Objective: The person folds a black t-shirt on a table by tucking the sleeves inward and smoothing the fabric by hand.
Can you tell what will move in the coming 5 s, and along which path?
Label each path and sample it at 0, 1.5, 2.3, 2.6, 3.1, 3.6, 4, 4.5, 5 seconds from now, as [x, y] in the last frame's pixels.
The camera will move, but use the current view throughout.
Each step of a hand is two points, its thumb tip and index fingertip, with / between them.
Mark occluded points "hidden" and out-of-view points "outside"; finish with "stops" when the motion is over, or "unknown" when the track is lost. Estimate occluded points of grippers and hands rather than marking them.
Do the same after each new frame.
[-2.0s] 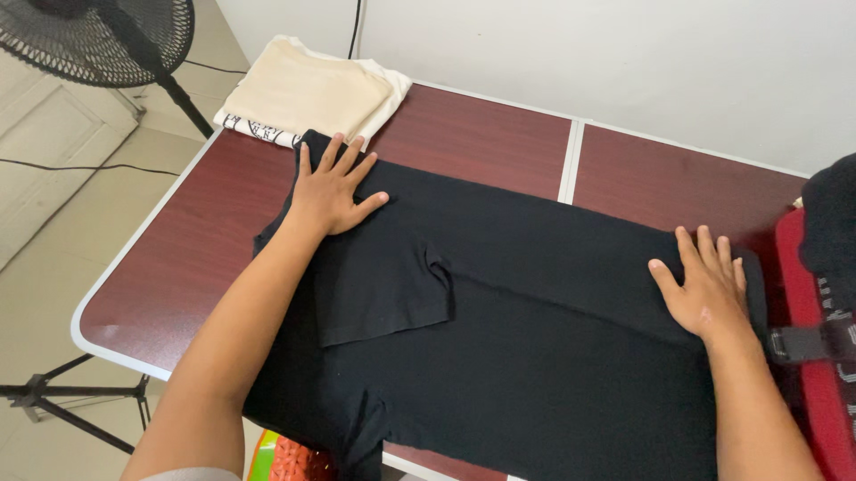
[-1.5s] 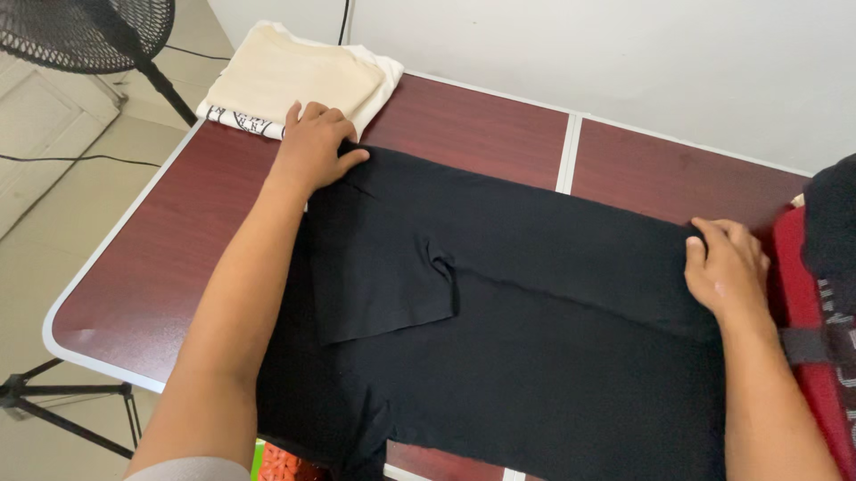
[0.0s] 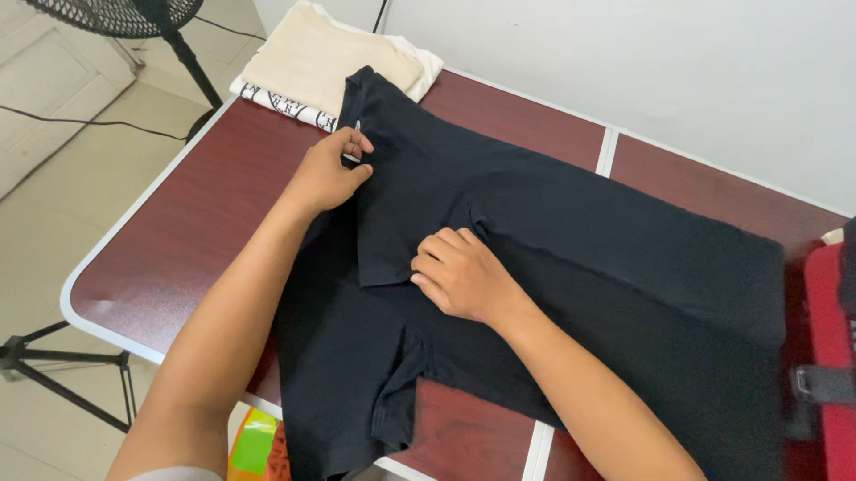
black t-shirt: [528, 283] [532, 279] [553, 256] [547, 248] [530, 241] [520, 222] [527, 228] [539, 227] [544, 222]
left hand: [370, 170]/[365, 150] [293, 415]/[317, 376] [387, 103]/[380, 115] [402, 139]/[388, 145] [395, 134]/[383, 141] [362, 98]/[362, 107] [398, 113]/[374, 135] [387, 103]/[372, 118] [373, 118]/[352, 110]
right hand: [413, 281]/[419, 271] [515, 370]/[498, 331] [495, 172]/[514, 144] [505, 205]/[546, 152] [681, 359]/[694, 358] [697, 262]/[718, 259] [572, 194]/[579, 190] [470, 139]/[482, 146] [476, 144]/[492, 131]

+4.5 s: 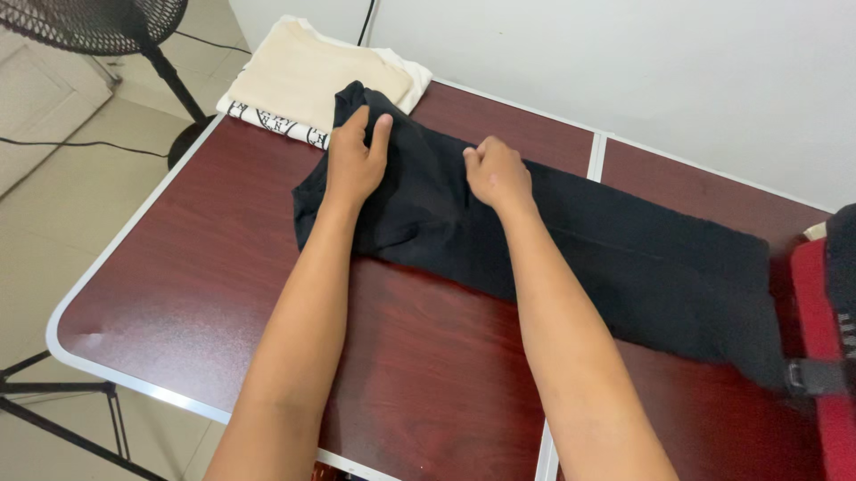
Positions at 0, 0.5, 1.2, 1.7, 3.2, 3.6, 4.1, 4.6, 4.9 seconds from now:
black t-shirt: [535, 238] [540, 233] [525, 232] [535, 241] [495, 308] [492, 307] [490, 299] [485, 297] [492, 292]
left hand: [387, 116]/[371, 130] [372, 130]/[351, 122] [312, 178]/[311, 179] [330, 212]/[304, 185] [304, 163]/[297, 174] [301, 151]/[296, 161] [321, 154]/[297, 161] [394, 213]/[386, 186] [447, 276]/[447, 222]
right hand: [467, 151]/[479, 158] [473, 156]/[489, 143] [378, 266]/[378, 261] [467, 226]/[484, 181] [414, 234]/[419, 207] [417, 230]/[423, 221] [428, 222]/[432, 204] [429, 299]/[435, 252] [535, 348]/[550, 286]

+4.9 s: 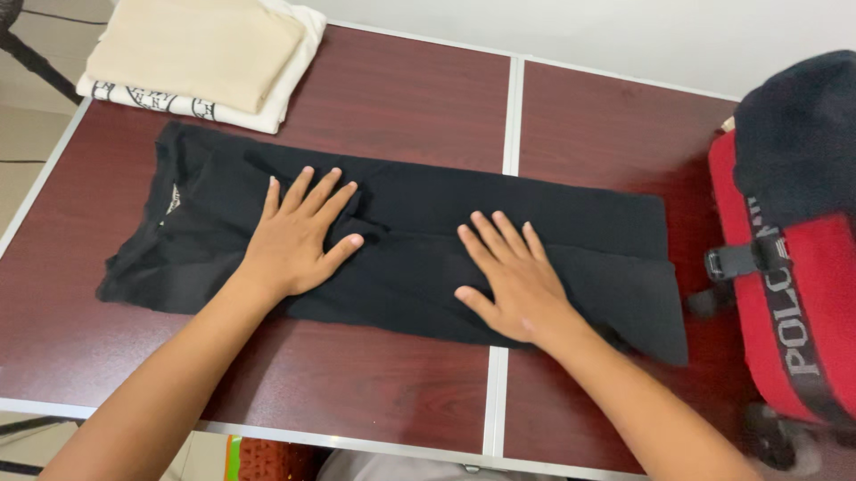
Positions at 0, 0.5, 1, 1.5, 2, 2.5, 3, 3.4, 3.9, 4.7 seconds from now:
left hand: [359, 240]/[348, 184] [381, 223]/[372, 170] [425, 228]/[414, 214] [424, 233]/[414, 209] [424, 232]/[414, 206] [492, 311]/[501, 248] [489, 314]/[497, 251] [486, 316]/[492, 251] [484, 314]/[486, 250] [483, 314]/[485, 249]
right hand: [460, 293]/[465, 229] [614, 250]/[622, 231] [668, 236]/[688, 229] [668, 272]/[728, 228] [680, 285]/[684, 245] [506, 315]/[518, 247] [609, 288]/[649, 235] [496, 265]/[525, 205] [577, 224]/[616, 185] [596, 212]/[647, 178]

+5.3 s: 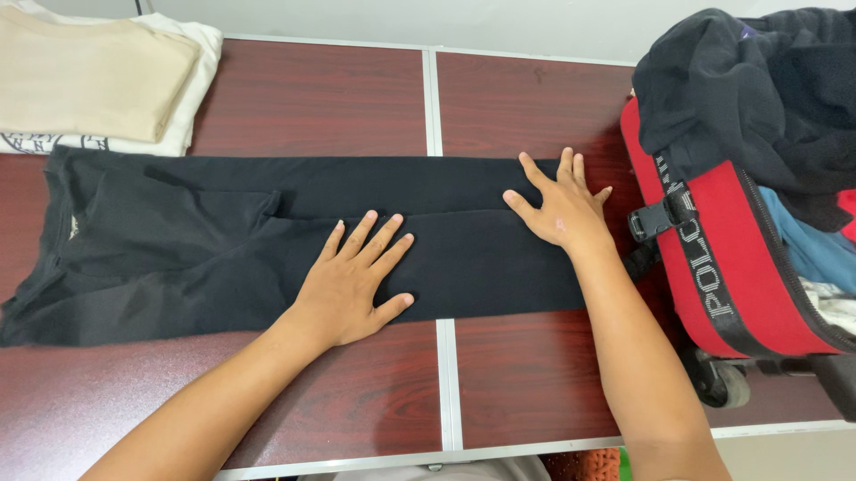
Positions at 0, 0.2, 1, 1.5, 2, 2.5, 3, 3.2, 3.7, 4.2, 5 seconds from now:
left hand: [411, 299]/[406, 236] [411, 298]/[407, 237] [409, 297]/[406, 234] [279, 323]/[272, 252] [147, 307]/[110, 253] [265, 263]/[234, 206] [257, 263]/[225, 206] [260, 263]/[228, 204] [440, 279]/[427, 209] [396, 301]/[383, 225] [414, 250]/[399, 198]
right hand: [505, 195]/[524, 156] [509, 191]/[550, 151] [465, 270]/[480, 208] [521, 268]/[538, 211] [512, 269]/[533, 214] [342, 323]/[339, 248] [488, 286]/[491, 225] [531, 270]/[542, 214] [408, 267]/[427, 205] [487, 264]/[507, 207] [470, 257]/[499, 199]

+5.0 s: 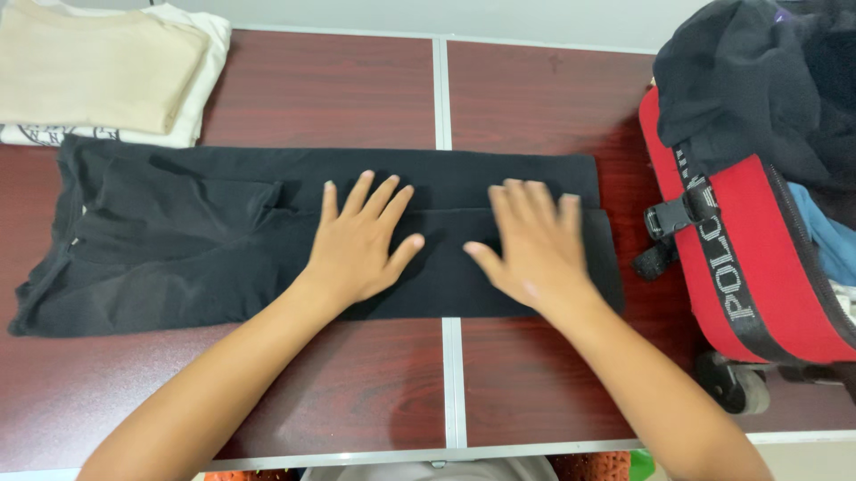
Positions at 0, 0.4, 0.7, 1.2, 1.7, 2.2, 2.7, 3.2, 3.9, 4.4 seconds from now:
left hand: [417, 241]/[402, 187] [418, 204]/[409, 158] [418, 204]/[409, 158] [417, 204]/[407, 157] [421, 209]/[410, 160] stops
right hand: [474, 247]/[504, 188] [447, 196]/[475, 139] [501, 186]/[539, 141] [471, 196]/[500, 144] [528, 176]/[553, 142] [521, 172]/[542, 139] [455, 204]/[477, 151] [515, 179]/[558, 147] [518, 178]/[550, 149] [520, 181]/[552, 151]

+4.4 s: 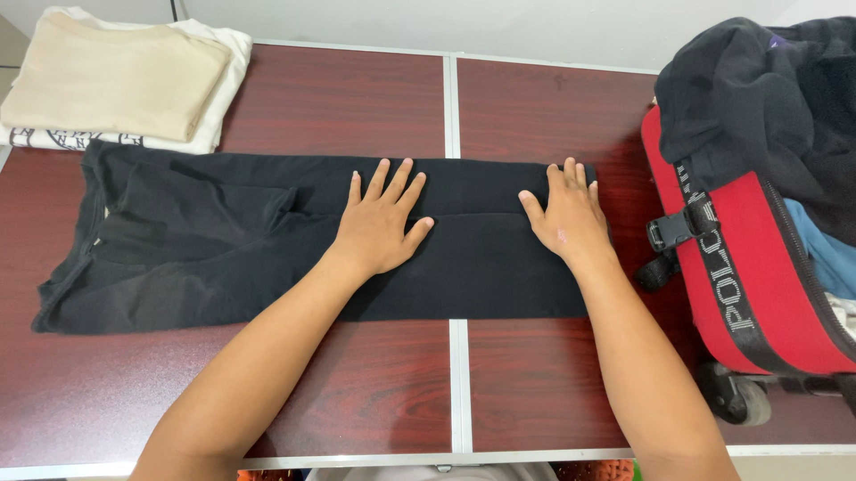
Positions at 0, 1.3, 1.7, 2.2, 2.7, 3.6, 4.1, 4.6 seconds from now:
right hand: [524, 194]/[556, 166] [531, 193]/[577, 161] [527, 193]/[555, 160] [508, 192]/[557, 160] [517, 199]/[558, 160] [534, 195]/[553, 163] [542, 194]/[552, 160] [479, 207]/[531, 168]

